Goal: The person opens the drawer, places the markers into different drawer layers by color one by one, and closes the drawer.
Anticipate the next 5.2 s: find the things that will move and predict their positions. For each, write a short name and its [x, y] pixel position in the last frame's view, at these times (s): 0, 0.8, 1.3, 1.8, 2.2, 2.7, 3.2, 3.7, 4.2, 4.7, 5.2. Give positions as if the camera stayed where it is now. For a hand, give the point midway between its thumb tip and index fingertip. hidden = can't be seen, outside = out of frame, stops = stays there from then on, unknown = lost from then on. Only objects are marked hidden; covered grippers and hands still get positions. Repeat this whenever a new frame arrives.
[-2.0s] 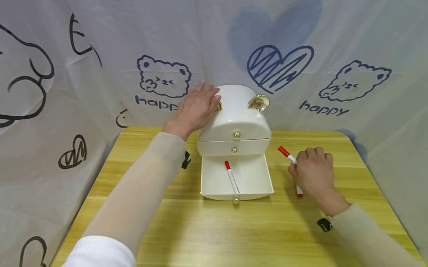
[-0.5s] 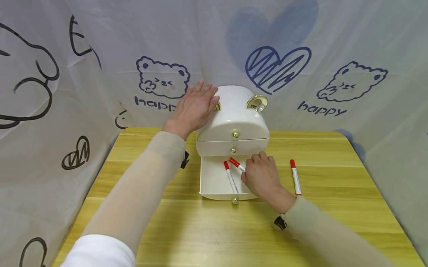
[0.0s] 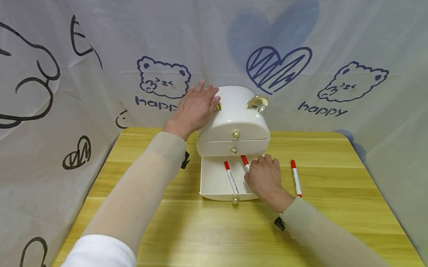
white marker with red cap: [248, 170] [232, 175] stops
white marker with red cap: [296, 178] [296, 178] [296, 178] [296, 178] [298, 176] [301, 174] [295, 162] [280, 161] [262, 169] [254, 168] [251, 169]
right hand: [250, 173] [265, 163] [286, 166] [294, 180] [295, 181] [298, 180] [296, 172] [286, 171] [269, 176] [257, 175] [253, 176]

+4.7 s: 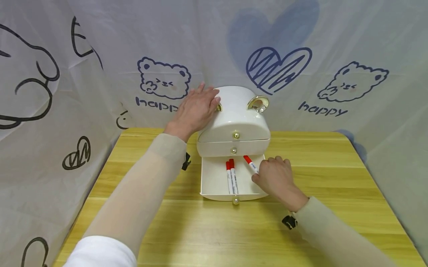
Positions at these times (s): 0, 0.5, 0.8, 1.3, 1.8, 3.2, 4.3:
white marker with red cap: [255, 168] [251, 169] [236, 174] [236, 174] [236, 174] [236, 174] hidden
white drawer with gold knob: [236, 181] [236, 181] [236, 181] [236, 181] [236, 181] [237, 171] [233, 162]
right hand: [258, 176] [253, 176] [253, 175] [243, 173] [236, 196] [238, 182] [233, 166]

